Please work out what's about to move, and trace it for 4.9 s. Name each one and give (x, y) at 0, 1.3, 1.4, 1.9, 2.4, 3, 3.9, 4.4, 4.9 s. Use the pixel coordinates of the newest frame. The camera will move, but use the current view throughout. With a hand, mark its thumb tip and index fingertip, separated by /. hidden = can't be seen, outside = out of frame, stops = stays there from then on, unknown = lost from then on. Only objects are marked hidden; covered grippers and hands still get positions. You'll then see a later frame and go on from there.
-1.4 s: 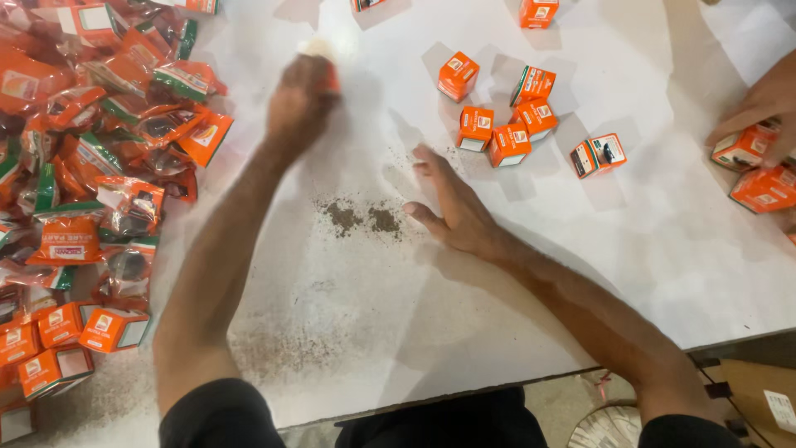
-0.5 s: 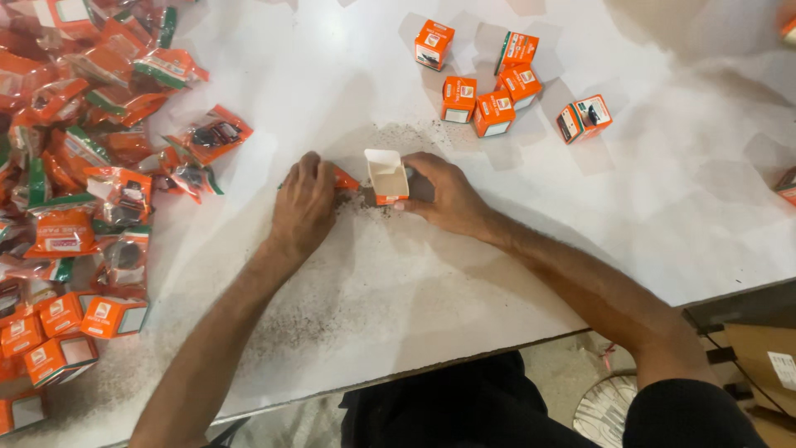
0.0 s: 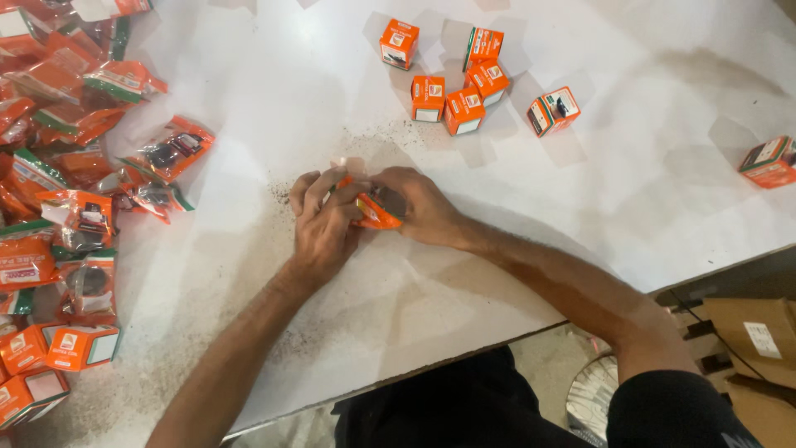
small orange carton: (358, 189) (346, 197) (346, 199) (343, 201) (354, 200) (451, 48) (451, 48) (451, 48) hidden
small orange carton: hidden hidden hidden hidden hidden outside (367, 155) (382, 185) (370, 179)
orange plastic parts packet: (369, 207) (349, 201) hidden hidden hidden hidden hidden hidden hidden
orange plastic parts packet: (170, 149) (170, 149) (170, 149) (170, 149) (170, 149) (170, 149) (185, 140) (357, 183) (362, 180)
left hand: (368, 205)/(356, 208) (348, 190)/(344, 187) (350, 205)/(347, 187) (351, 193)/(352, 177) (366, 223)/(358, 209) (317, 60)/(295, 11) (204, 145)/(161, 103) (363, 202)/(366, 188) (375, 192)/(373, 178)
right hand: (371, 216)/(368, 182) (369, 226)/(360, 181) (373, 225)/(352, 189) (371, 221)/(365, 194) (370, 217)/(368, 183) (371, 181)/(357, 134) (373, 179)/(372, 129) (379, 211)/(370, 171) (373, 215)/(362, 166)

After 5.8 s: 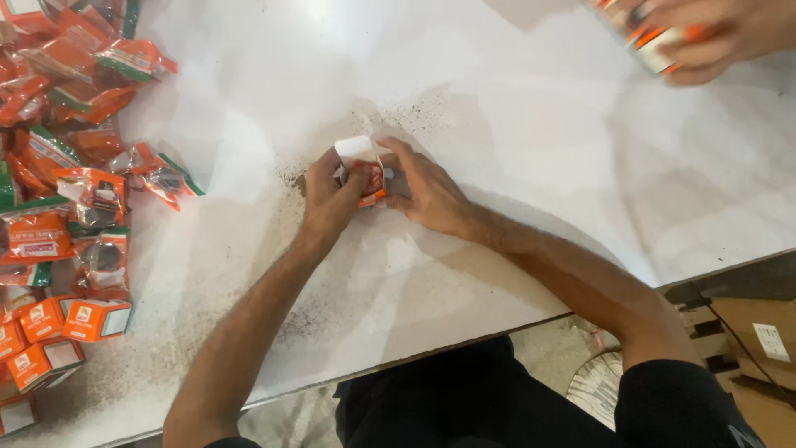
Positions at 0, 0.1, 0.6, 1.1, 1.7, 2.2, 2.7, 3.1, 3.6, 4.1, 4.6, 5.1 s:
small orange carton: (363, 172) (364, 175) (358, 176) (368, 186) (395, 142) outside stops
small orange carton: hidden hidden hidden hidden hidden outside (443, 80) (414, 91) (379, 136) (369, 151) (362, 153) (365, 161)
orange plastic parts packet: hidden hidden hidden hidden hidden outside outside outside (348, 135) (373, 159) (365, 158) hidden
left hand: (364, 167)/(366, 160) (363, 162)/(363, 155) (364, 172)/(370, 166) (370, 193)/(372, 174) (345, 183)/(352, 158) outside (398, 28)/outside outside (345, 147)/(328, 128) (363, 148)/(362, 142) (367, 146)/(353, 154) (362, 154)/(359, 157)
right hand: (382, 205)/(382, 148) (383, 201)/(379, 152) (381, 201)/(369, 168) (376, 201)/(383, 163) (404, 164)/(397, 114) (394, 151)/(410, 90) (428, 102)/(473, 59) (404, 127)/(434, 62) (381, 166)/(376, 131) (376, 185)/(369, 131) (377, 183)/(373, 134) (381, 185)/(373, 150)

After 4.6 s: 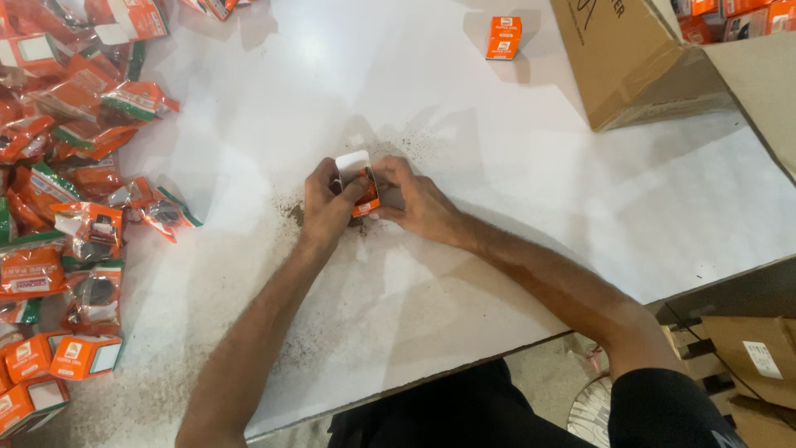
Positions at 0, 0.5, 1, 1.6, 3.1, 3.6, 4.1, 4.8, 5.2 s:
small orange carton: (358, 185) (361, 193) (365, 198) (365, 200) (496, 62) stops
small orange carton: hidden hidden hidden hidden (413, 142) (412, 132) (367, 170) (362, 183) (358, 185)
orange plastic parts packet: hidden hidden hidden hidden hidden (285, 23) (320, 176) (361, 190) (358, 192)
left hand: (363, 179)/(349, 187) (358, 186)/(355, 190) (364, 206)/(361, 194) (350, 217)/(355, 204) (397, 146)/(402, 137) (314, 35)/(303, 2) (334, 183)/(315, 163) (360, 184)/(343, 169) (342, 187)/(352, 184)
right hand: (373, 214)/(369, 168) (376, 215)/(368, 183) (369, 215)/(378, 184) (370, 216)/(366, 202) (410, 153)/(437, 116) (408, 152)/(425, 122) (375, 199)/(376, 152) (374, 211)/(373, 157) (378, 209)/(365, 184)

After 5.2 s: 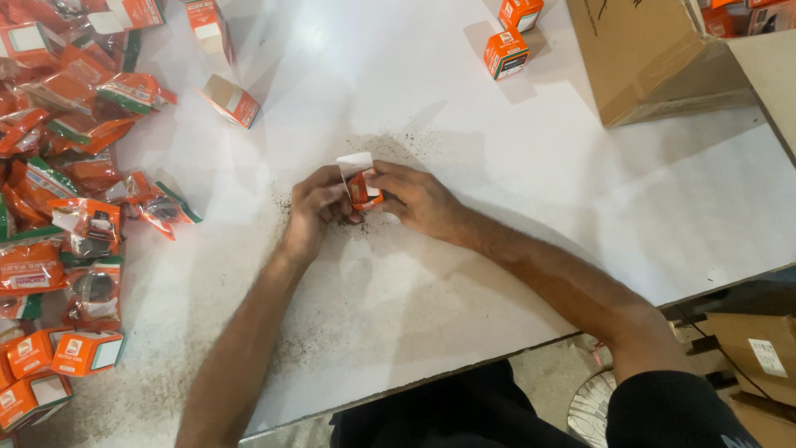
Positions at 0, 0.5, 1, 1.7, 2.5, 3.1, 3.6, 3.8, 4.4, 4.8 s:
small orange carton: (361, 183) (366, 190) (363, 183) (477, 22) stops
small orange carton: (231, 101) (231, 101) (231, 101) (371, 175) (359, 183) (355, 185) (364, 190) (364, 194) (394, 154) (483, 66)
small orange carton: hidden hidden hidden hidden hidden hidden (161, 285) (161, 285) (161, 285) (285, 242)
orange plastic parts packet: (165, 209) (165, 209) (165, 209) (146, 202) (363, 189) (353, 188) hidden hidden hidden hidden
left hand: (344, 184)/(355, 180) (361, 206)/(358, 189) (367, 215)/(361, 197) (217, 201)/(198, 155) (366, 200)/(362, 179) (356, 191)/(357, 177) (360, 202)/(363, 179) (361, 202)/(358, 188) (325, 222)/(317, 185) (317, 246)/(293, 212)
right hand: (381, 206)/(368, 181) (376, 205)/(376, 165) (383, 200)/(371, 186) (370, 214)/(371, 151) (367, 218)/(363, 172) (375, 210)/(362, 177) (376, 208)/(376, 172) (373, 208)/(373, 171) (402, 178)/(394, 157) (342, 273)/(332, 195)

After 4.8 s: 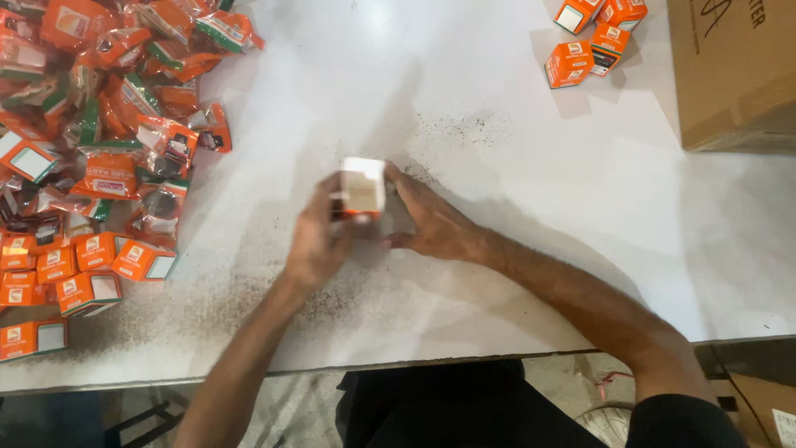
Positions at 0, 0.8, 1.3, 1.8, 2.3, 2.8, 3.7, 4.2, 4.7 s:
small orange carton: (362, 190) (438, 163) (433, 159) (422, 168) (425, 176) (425, 173) (553, 78) stops
small orange carton: hidden hidden hidden hidden hidden hidden hidden (436, 145) (430, 162)
orange plastic parts packet: (211, 127) (391, 173) (434, 176) hidden hidden hidden hidden hidden hidden
orange plastic parts packet: hidden (232, 104) (232, 104) (232, 104) (232, 104) (232, 104) (232, 104) (232, 104) (276, 99)
left hand: (365, 212)/(349, 175) (393, 180)/(375, 172) (424, 177)/(424, 167) (402, 175)/(419, 160) (415, 195)/(418, 172) (411, 194)/(418, 189) outside (411, 160)/(446, 152) (296, 109)/(297, 98)
right hand: (382, 244)/(388, 166) (425, 201)/(425, 160) (422, 203)/(426, 166) (431, 200)/(421, 166) (426, 193)/(435, 161) (426, 198)/(421, 184) (431, 195)/(436, 152) (437, 191)/(464, 125) (435, 188)/(438, 139)

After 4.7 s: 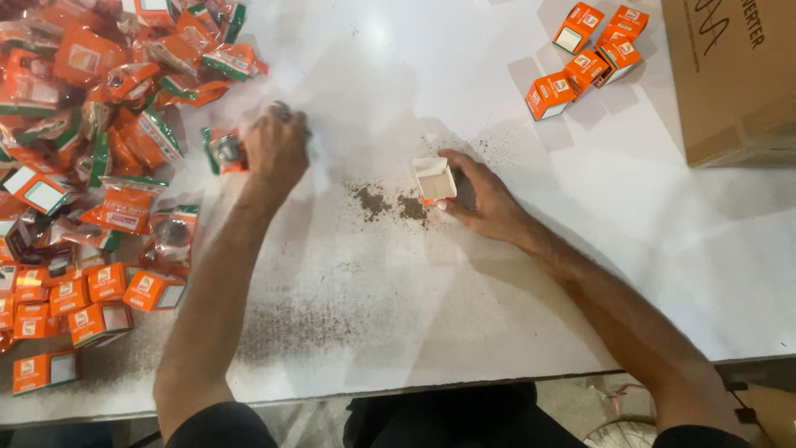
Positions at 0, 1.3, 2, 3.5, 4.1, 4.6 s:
small orange carton: (434, 182) (418, 177) (426, 189) (539, 39) stops
small orange carton: hidden hidden (331, 43) (417, 171) (425, 175) (418, 180)
orange plastic parts packet: (281, 124) (420, 184) hidden hidden hidden hidden
orange plastic parts packet: (228, 149) (228, 149) (228, 149) (373, 131) (449, 184) (433, 185)
left hand: (300, 132)/(301, 122) (414, 179)/(406, 178) (420, 203)/(422, 187) (357, 148)/(363, 119) (432, 202)/(431, 167) (423, 174)/(426, 170)
right hand: (439, 208)/(441, 159) (438, 210)/(431, 173) (437, 209)/(444, 167) (427, 204)/(436, 161) (429, 212)/(431, 170) (431, 212)/(437, 168)

